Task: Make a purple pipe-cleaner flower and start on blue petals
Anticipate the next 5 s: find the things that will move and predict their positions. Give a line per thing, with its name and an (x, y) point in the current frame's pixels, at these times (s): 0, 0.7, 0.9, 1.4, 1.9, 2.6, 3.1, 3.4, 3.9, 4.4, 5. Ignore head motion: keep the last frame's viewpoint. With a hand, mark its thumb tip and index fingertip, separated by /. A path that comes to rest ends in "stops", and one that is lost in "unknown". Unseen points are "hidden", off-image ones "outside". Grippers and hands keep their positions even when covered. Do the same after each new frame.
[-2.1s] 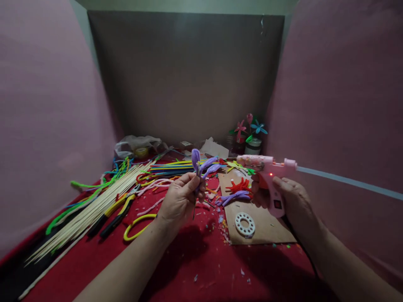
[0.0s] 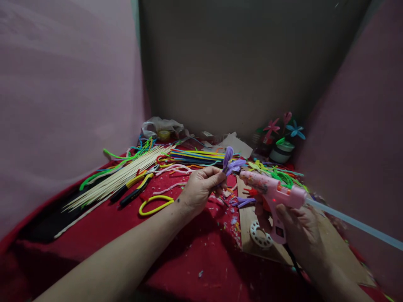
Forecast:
right hand: (273, 204)/(259, 203) (272, 205)/(258, 205) (272, 205)/(259, 208) (272, 206)/(258, 204) (272, 206)/(259, 211) (270, 205)/(263, 214) unknown

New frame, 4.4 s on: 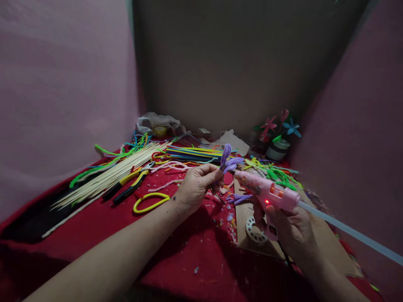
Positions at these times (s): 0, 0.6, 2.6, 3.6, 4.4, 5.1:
pink hot glue gun: (268, 195) (272, 195) hidden (324, 230) stops
purple pipe-cleaner flower: (227, 159) (226, 159) (229, 161) (232, 163) (241, 172) (244, 174)
left hand: (224, 171)/(223, 178) (224, 170)/(222, 177) (226, 173)/(224, 180) (232, 177)/(229, 184) (235, 183)/(232, 189) (237, 188)/(231, 192)

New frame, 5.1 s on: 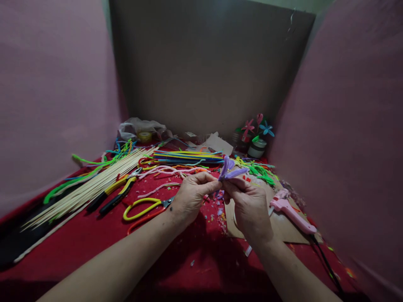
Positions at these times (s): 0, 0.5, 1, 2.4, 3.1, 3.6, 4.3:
pink hot glue gun: (288, 209) (288, 209) (288, 209) (288, 209) (288, 209) (288, 209) (280, 203)
purple pipe-cleaner flower: (228, 170) (227, 172) (227, 170) (216, 161) (217, 165) (225, 168) (220, 165)
purple pipe-cleaner petal: hidden hidden hidden (231, 193) (232, 190) (237, 175) (230, 170)
left hand: (223, 183)/(218, 188) (223, 185)/(215, 189) (227, 187)/(226, 187) (217, 174)/(214, 181) (220, 179)/(220, 181) (224, 183)/(223, 191) (221, 179)/(219, 185)
right hand: (223, 182)/(219, 183) (221, 185)/(223, 180) (222, 185)/(224, 188) (238, 191)/(236, 192) (239, 184)/(236, 186) (236, 187)/(231, 182) (288, 211)/(286, 199)

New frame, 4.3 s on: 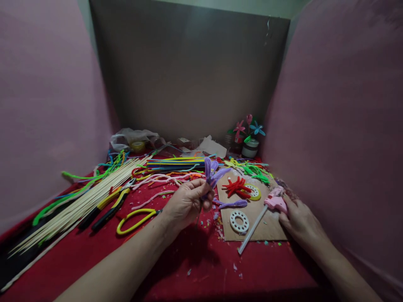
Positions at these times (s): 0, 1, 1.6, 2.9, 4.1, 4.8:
pink hot glue gun: (276, 201) hidden (225, 177) stops
purple pipe-cleaner flower: (210, 170) (185, 155) (194, 161) stops
purple pipe-cleaner petal: (220, 174) (195, 159) (202, 164) stops
left hand: (211, 184)/(210, 190) (188, 167)/(185, 174) (194, 170)/(193, 179) stops

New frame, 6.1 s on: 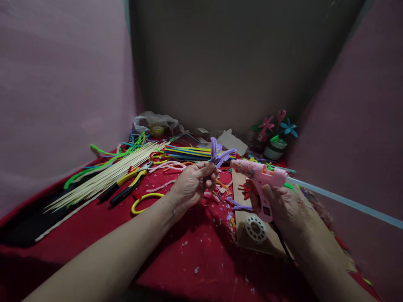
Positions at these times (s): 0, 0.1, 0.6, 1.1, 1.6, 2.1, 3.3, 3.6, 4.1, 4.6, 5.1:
pink hot glue gun: (261, 180) (261, 181) (299, 204) (304, 216) (319, 232) stops
purple pipe-cleaner flower: (217, 152) (217, 152) (218, 152) (223, 156) (227, 159) (233, 162) (233, 166) (232, 166) (234, 164) (226, 165) (227, 160)
purple pipe-cleaner petal: (225, 158) (225, 158) (226, 159) (233, 163) (242, 169) (261, 175) (242, 164) (242, 165) (248, 169) (242, 174) hidden
purple pipe-cleaner petal: (241, 207) (241, 207) (241, 207) (241, 207) (241, 207) (241, 207) (241, 207) (241, 207) (241, 207) (241, 207) (245, 197)
left hand: (216, 163)/(213, 173) (216, 163)/(212, 173) (218, 166)/(213, 174) (223, 171)/(219, 177) (227, 175)/(224, 184) (230, 178)/(228, 183) (231, 183)/(223, 187) (233, 185)/(224, 186) (234, 180)/(228, 186) (227, 186)/(220, 197) (229, 179)/(229, 183)
right hand: (261, 182)/(259, 206) (260, 183)/(258, 206) (297, 213)/(292, 208) (310, 226)/(309, 215) (236, 182)/(232, 182) (243, 185)/(243, 190) (231, 182)/(232, 184) (231, 186)/(234, 185) (241, 186)/(238, 182) (259, 190)/(253, 191) (252, 201)/(246, 201)

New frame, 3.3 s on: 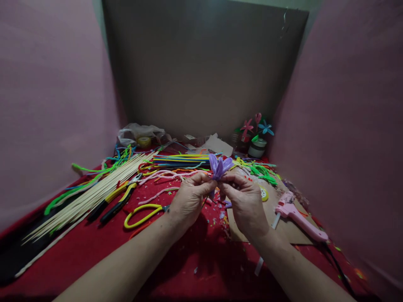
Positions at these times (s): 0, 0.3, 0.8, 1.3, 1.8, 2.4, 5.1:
pink hot glue gun: (296, 215) (296, 215) (296, 215) (296, 215) (296, 215) (296, 215) (263, 207)
purple pipe-cleaner flower: (218, 168) (218, 168) (219, 166) (211, 168) (212, 163) (231, 183) (223, 172)
purple pipe-cleaner petal: (226, 165) (226, 166) (231, 169) (225, 174) hidden hidden hidden
purple pipe-cleaner petal: (228, 203) (228, 203) (228, 203) (228, 203) (234, 195) (250, 191) (230, 179)
left hand: (218, 183)/(212, 188) (220, 185)/(213, 187) (219, 180)/(215, 187) (213, 186)/(209, 196) (215, 179)/(216, 184) (227, 197)/(228, 202) (220, 183)/(216, 190)
right hand: (218, 183)/(219, 184) (219, 186)/(221, 185) (226, 185)/(224, 181) (244, 187)/(239, 188) (240, 198)/(236, 199) (236, 192)/(233, 192) (255, 219)/(245, 195)

